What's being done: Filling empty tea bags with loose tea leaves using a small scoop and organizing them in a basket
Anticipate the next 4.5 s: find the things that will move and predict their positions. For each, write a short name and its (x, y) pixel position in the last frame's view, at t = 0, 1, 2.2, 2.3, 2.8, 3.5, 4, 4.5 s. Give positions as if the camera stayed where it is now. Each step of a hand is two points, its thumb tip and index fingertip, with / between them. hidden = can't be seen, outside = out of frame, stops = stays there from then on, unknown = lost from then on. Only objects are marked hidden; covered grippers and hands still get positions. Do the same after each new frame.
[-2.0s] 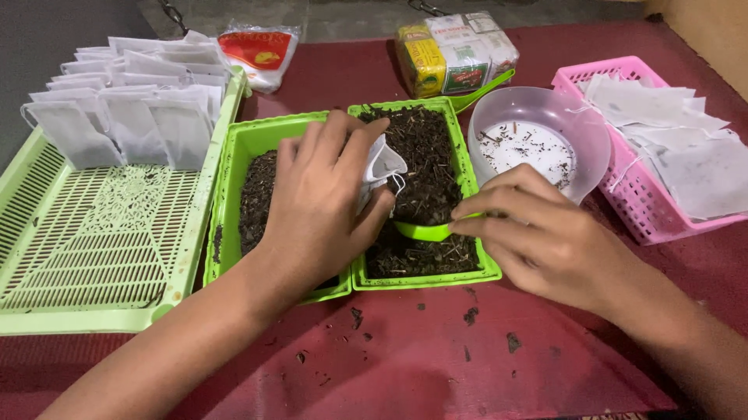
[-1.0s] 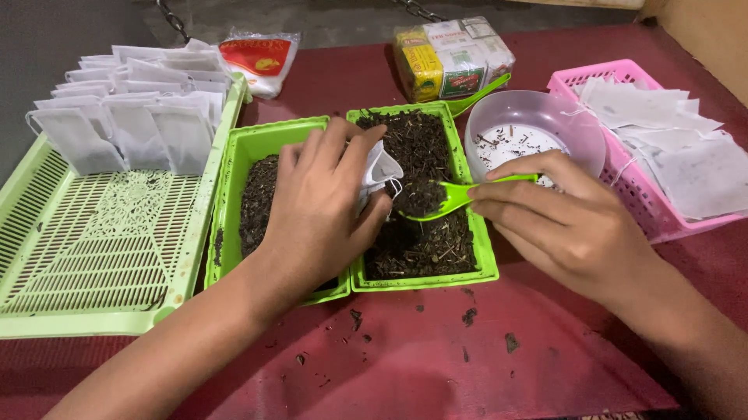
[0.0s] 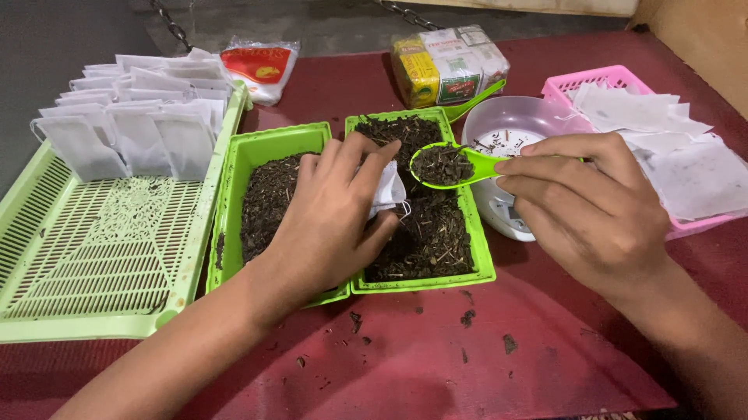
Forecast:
white drawstring tea bag: (388, 190) (401, 219) (397, 210) (398, 206) (390, 194) (410, 215) (421, 208) (415, 189)
green plastic scoop: (473, 166) (448, 211) (463, 178) (477, 158) (449, 195) (421, 234) stops
left hand: (390, 214)/(398, 145) (411, 248)/(429, 175) (418, 231)/(436, 171) (411, 225)/(425, 178) (402, 201)/(413, 168) (384, 208)/(433, 177) (432, 242)/(423, 204) (421, 232)/(436, 191)
right hand: (507, 175)/(499, 178) (483, 230)/(461, 218) (509, 173)/(497, 153) (523, 163)/(514, 139) (494, 179)/(486, 174) (460, 249)/(440, 231) (494, 208)/(464, 190) (471, 230)/(455, 212)

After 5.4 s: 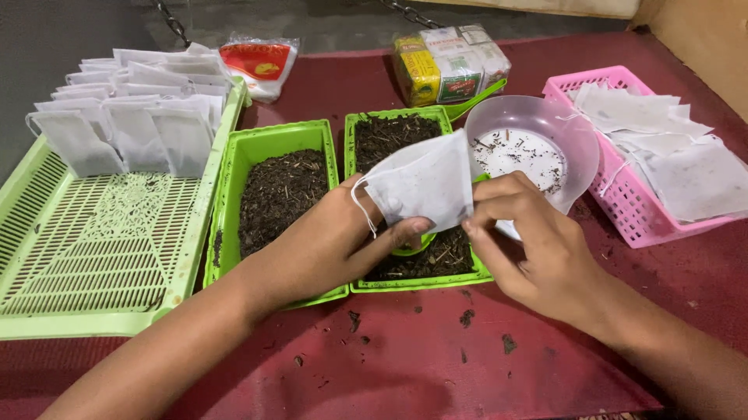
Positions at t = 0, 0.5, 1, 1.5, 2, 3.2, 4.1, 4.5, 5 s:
white drawstring tea bag: (423, 183) (448, 171) (444, 177) (443, 184) (448, 198) (448, 210) stops
left hand: (423, 228)/(420, 230) (415, 215)/(405, 227) (418, 216)/(416, 196) (418, 213)/(415, 197) (423, 227)/(420, 219) (428, 235)/(420, 228) (427, 234)/(413, 224) (427, 231)/(426, 213) (426, 228)/(432, 211)
right hand: (468, 227)/(478, 218) (472, 221)/(498, 227) (468, 224)/(492, 231) (465, 226)/(488, 234) (459, 246)/(500, 184) (454, 242)/(470, 229) (456, 243)/(464, 220) stops

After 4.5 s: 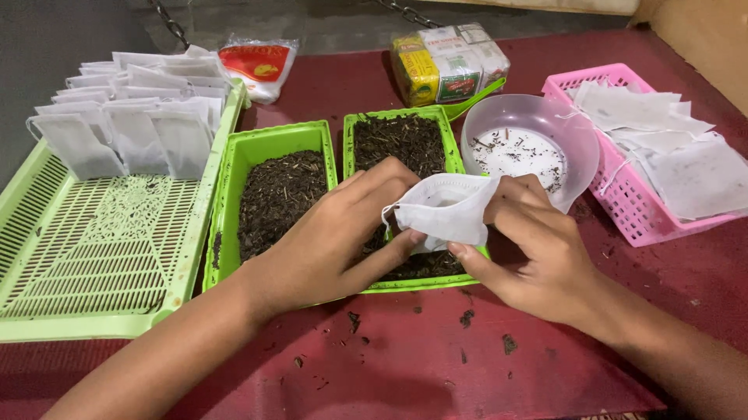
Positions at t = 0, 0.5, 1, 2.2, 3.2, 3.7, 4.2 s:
left hand: (423, 232)/(423, 214) (422, 229)/(428, 212) (428, 239)/(421, 219) (426, 241)/(426, 221) (418, 229)/(409, 224) (419, 235)/(423, 216) (406, 213)/(412, 216)
right hand: (454, 241)/(464, 221) (454, 241)/(466, 221) (456, 242)/(467, 223) (463, 242)/(468, 232) (461, 247)/(453, 247) stops

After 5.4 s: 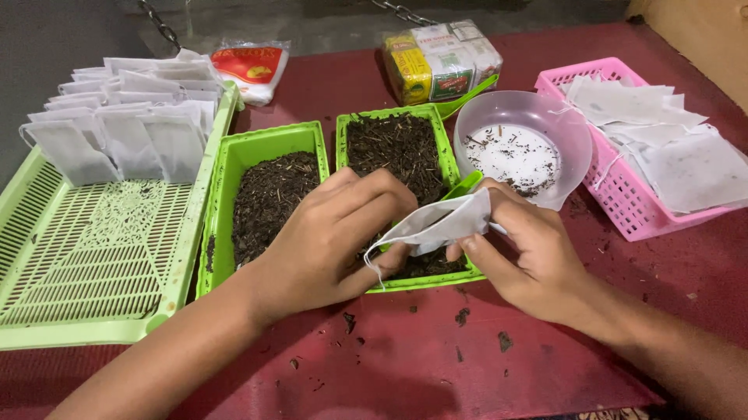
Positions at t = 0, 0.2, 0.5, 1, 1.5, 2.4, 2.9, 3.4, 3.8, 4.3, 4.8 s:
white drawstring tea bag: (442, 223) (437, 225) (431, 231) (425, 237) (422, 242) (443, 242) (439, 244) (528, 140) (521, 148) (507, 153) (507, 153)
left hand: (407, 242)/(410, 224) (406, 250)/(410, 229) (397, 234)/(410, 227) (396, 234)/(411, 224) (397, 240)/(412, 224) (409, 237)/(416, 220) (426, 238)/(431, 233) (515, 136)/(537, 114) (537, 126)/(528, 126) (483, 69)/(468, 96) (449, 60)/(457, 104)
right hand: (466, 230)/(456, 246) (465, 231)/(453, 247) (459, 233)/(448, 245) (450, 242)/(444, 240) (446, 248)/(447, 252) (442, 245)/(442, 230) (457, 233)/(458, 229) (570, 128)/(570, 89) (558, 153)/(560, 119) (584, 126)/(595, 99) (583, 123)/(598, 105)

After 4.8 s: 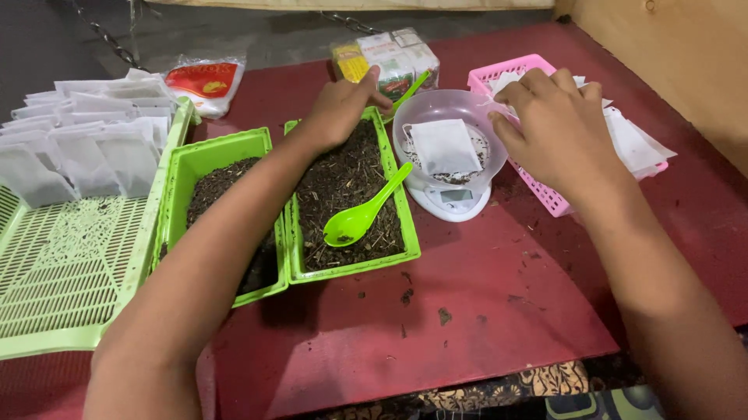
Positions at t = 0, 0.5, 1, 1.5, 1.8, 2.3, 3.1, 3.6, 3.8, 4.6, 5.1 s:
left hand: (372, 66)/(391, 105) (348, 83)/(349, 87) (299, 121)/(305, 123) (301, 122)/(308, 125) (315, 129)/(311, 130) (307, 111)/(304, 118) (289, 141)/(301, 120) (288, 138)/(290, 126) (288, 143)/(302, 121) (292, 152)/(305, 121) (296, 152)/(306, 119)
right hand: (496, 115)/(509, 99) (459, 122)/(469, 114) (447, 131)/(459, 135) (443, 133)/(457, 139) (438, 140)/(453, 145) (437, 141)/(451, 148) (430, 145)/(447, 154) (429, 145)/(446, 154) (431, 143)/(448, 154) (429, 145)/(446, 154) (462, 106)/(483, 120)

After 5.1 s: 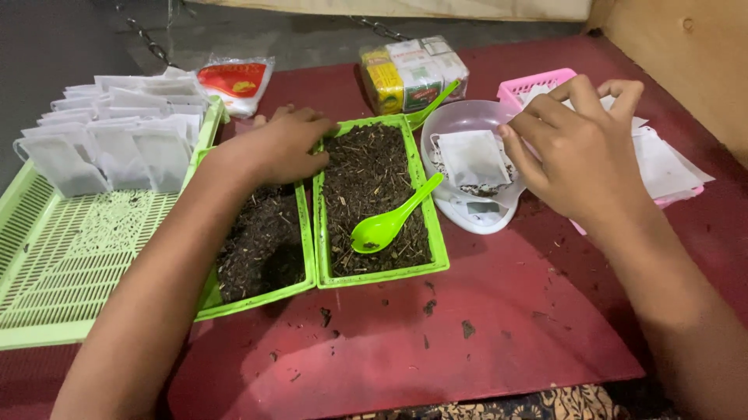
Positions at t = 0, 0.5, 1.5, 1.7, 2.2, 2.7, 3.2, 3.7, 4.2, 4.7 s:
green tub of loose tea leaves: (250, 226) (253, 226) (251, 223) (251, 223) (249, 224) (249, 224) (251, 223) (251, 223) (258, 226) (239, 240)
left hand: (329, 158)/(339, 126) (333, 155)/(360, 127) (371, 142)/(384, 113) (368, 137)/(380, 107) (363, 129)/(373, 106) (362, 126)/(361, 124) (368, 127)/(380, 116) (380, 143)/(394, 115) (393, 150)/(404, 121) (331, 147)/(317, 126)
right hand: (501, 122)/(521, 137) (483, 143)/(502, 154) (486, 151)/(491, 158) (482, 155)/(490, 162) (482, 156)/(491, 168) (484, 155)/(492, 168) (482, 156)/(491, 171) (484, 154)/(494, 167) (485, 160)/(507, 177) (483, 144)/(480, 142)

